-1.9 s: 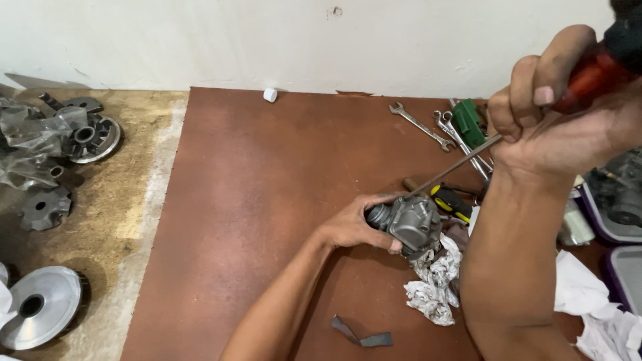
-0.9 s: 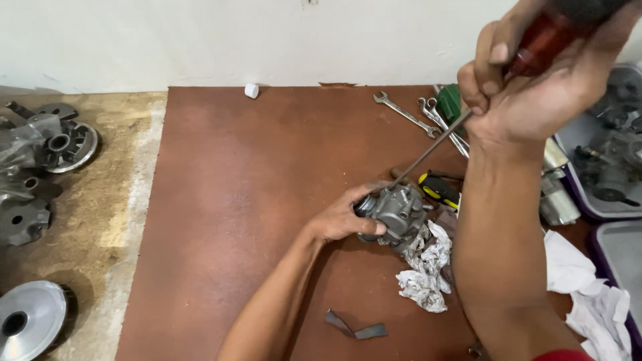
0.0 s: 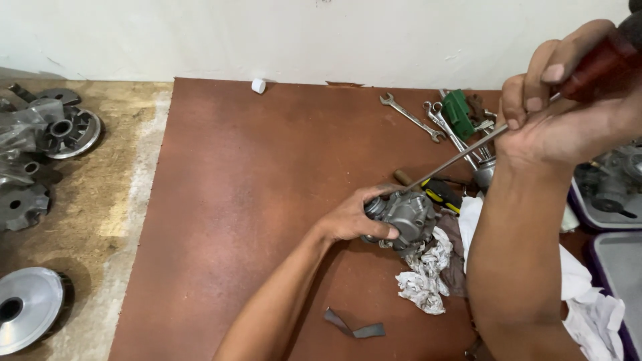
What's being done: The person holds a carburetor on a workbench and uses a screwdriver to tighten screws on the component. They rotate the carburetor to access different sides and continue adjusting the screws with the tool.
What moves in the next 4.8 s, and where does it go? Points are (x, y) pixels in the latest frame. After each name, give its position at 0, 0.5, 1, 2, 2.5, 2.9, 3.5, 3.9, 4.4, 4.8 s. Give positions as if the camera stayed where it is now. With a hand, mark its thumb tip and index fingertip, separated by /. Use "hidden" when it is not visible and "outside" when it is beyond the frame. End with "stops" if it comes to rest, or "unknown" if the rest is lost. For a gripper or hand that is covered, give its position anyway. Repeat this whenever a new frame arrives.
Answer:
grey metal carburetor: (404, 218) (402, 217) (402, 219) (400, 219) (400, 218) (398, 216) (391, 210) (390, 210) (388, 210) (385, 208)
long screwdriver with red and black handle: (562, 92) (603, 132) (607, 206) (617, 202) (626, 181) (629, 166) (598, 129) (596, 134) (610, 134) (571, 121)
left hand: (390, 236)/(407, 194) (390, 235)/(409, 196) (386, 235)/(406, 195) (385, 234)/(406, 195) (384, 234)/(405, 196) (382, 228)/(403, 193) (381, 220)/(389, 184) (389, 224)/(396, 184) (374, 220)/(391, 187) (371, 218)/(389, 185)
right hand: outside/(572, 78) outside outside outside outside outside (561, 156)/(543, 126) (533, 167)/(529, 150) outside/(617, 93) (601, 114)/outside

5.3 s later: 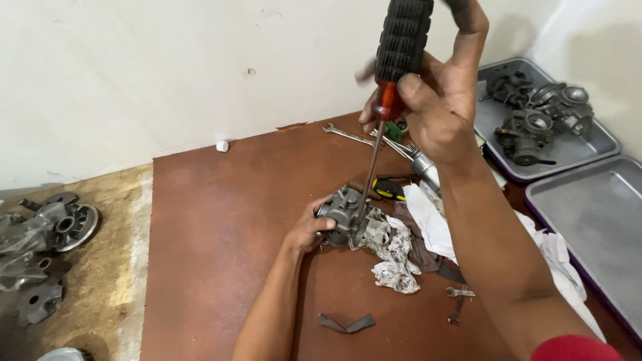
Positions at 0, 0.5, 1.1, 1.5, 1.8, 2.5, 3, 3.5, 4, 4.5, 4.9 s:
grey metal carburetor: (343, 215) (342, 217) (342, 215) (342, 216) (341, 217) (344, 216) (334, 212) (322, 213) (332, 216) (337, 215) (340, 219)
long screwdriver with red and black handle: (386, 110) (397, 126) (403, 133) (402, 136) (405, 134) (413, 136) (447, 144) (414, 137) (399, 132) (402, 125) (405, 138)
left hand: (331, 225)/(343, 197) (330, 226)/(342, 197) (331, 226)/(344, 197) (331, 226)/(343, 199) (330, 227)/(342, 200) (335, 228)/(341, 199) (328, 228)/(325, 193) (316, 226)/(308, 193) (328, 233)/(320, 195) (340, 231)/(328, 194) (347, 242)/(337, 199)
right hand: (401, 82)/outside (406, 99)/outside (430, 90)/outside (420, 92)/(459, 10) (428, 93)/(465, 10) (436, 88)/(460, 19) (461, 97)/(511, 35) (406, 100)/(435, 49) (383, 87)/(419, 33) (398, 73)/(417, 21) (389, 103)/(437, 29)

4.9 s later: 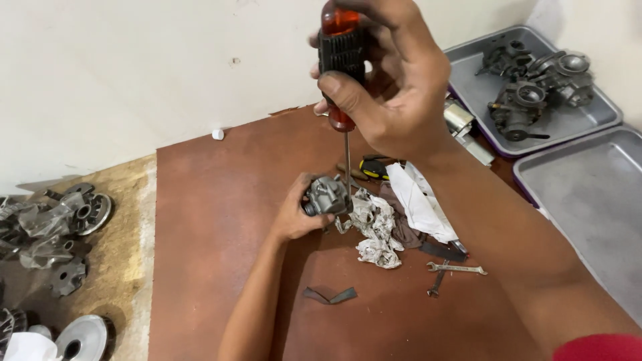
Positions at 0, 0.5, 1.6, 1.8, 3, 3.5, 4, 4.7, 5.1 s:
grey metal carburetor: (326, 198) (316, 197) (308, 200) (311, 198) (323, 203) stops
long screwdriver with red and black handle: (342, 115) (460, 142) (444, 213) (445, 212) (428, 246) stops
left hand: (332, 219)/(324, 178) (316, 212)/(313, 178) (320, 177)/(323, 186) (327, 178)/(322, 186) (349, 188)/(340, 190) (349, 187)/(334, 188) stops
right hand: (329, 80)/outside (509, 124)/(599, 74) (487, 229)/(488, 205) (489, 229)/(490, 206) (458, 274)/(458, 246) (464, 270)/(460, 243) (463, 271)/(461, 245) stops

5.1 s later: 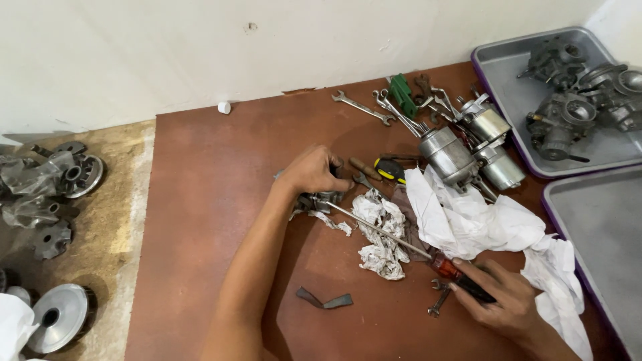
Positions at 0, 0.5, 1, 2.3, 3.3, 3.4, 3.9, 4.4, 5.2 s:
left hand: (346, 184)/(328, 183) (345, 184)/(330, 182) (345, 184)/(330, 181) (345, 183)/(329, 182) (346, 168)/(326, 180) (344, 164)/(324, 179) (343, 156)/(324, 175) stops
right hand: (458, 284)/(462, 262) (459, 281)/(462, 264) (461, 273)/(457, 270) (457, 275)/(464, 251) (474, 266)/(467, 258) (469, 273)/(464, 250) (463, 294)/(482, 253) (460, 290)/(478, 257) (466, 296)/(482, 251)

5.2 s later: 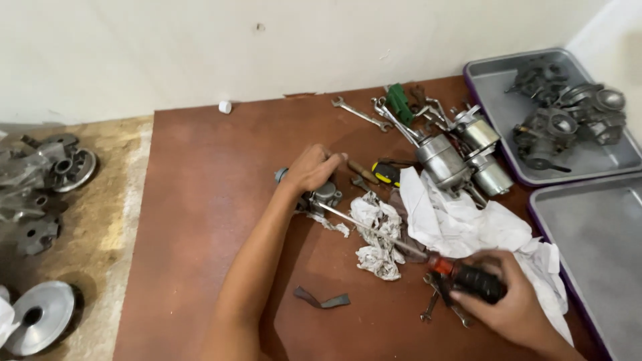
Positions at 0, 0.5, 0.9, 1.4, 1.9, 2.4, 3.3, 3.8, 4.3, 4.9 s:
long screwdriver with red and black handle: (423, 256) (418, 258) (417, 258) (422, 256) (421, 256) (419, 258) (413, 261) (419, 256) (416, 260) (408, 261)
small silver open-end wrench: (448, 301) (448, 303) (448, 302) (445, 304) (445, 304) (445, 304) (437, 310) (432, 315) stops
left hand: (343, 156)/(323, 178) (345, 157)/(336, 178) (345, 155)/(328, 178) (346, 156)/(331, 179) (345, 157)/(332, 178) (344, 155)/(327, 176) stops
right hand: (456, 297)/(471, 255) (449, 296)/(454, 260) (451, 289)/(451, 263) (454, 298)/(465, 261) (452, 291)/(463, 262) (460, 286)/(467, 271) (453, 285)/(445, 284) (462, 283)/(461, 271) (446, 302)/(466, 268) (442, 296)/(451, 273)

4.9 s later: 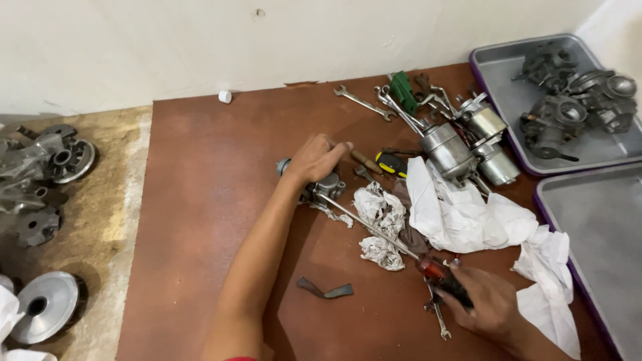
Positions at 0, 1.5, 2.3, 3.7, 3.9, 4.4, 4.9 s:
left hand: (347, 147)/(329, 170) (346, 147)/(332, 170) (345, 148)/(329, 172) (334, 128)/(328, 169) (337, 131)/(323, 164) (338, 132)/(322, 164) (342, 134)/(327, 170)
right hand: (445, 290)/(455, 266) (456, 279)/(448, 264) (447, 295)/(456, 262) (453, 300)/(466, 265) (462, 282)/(456, 284) (451, 276)/(460, 263) (445, 288)/(446, 258)

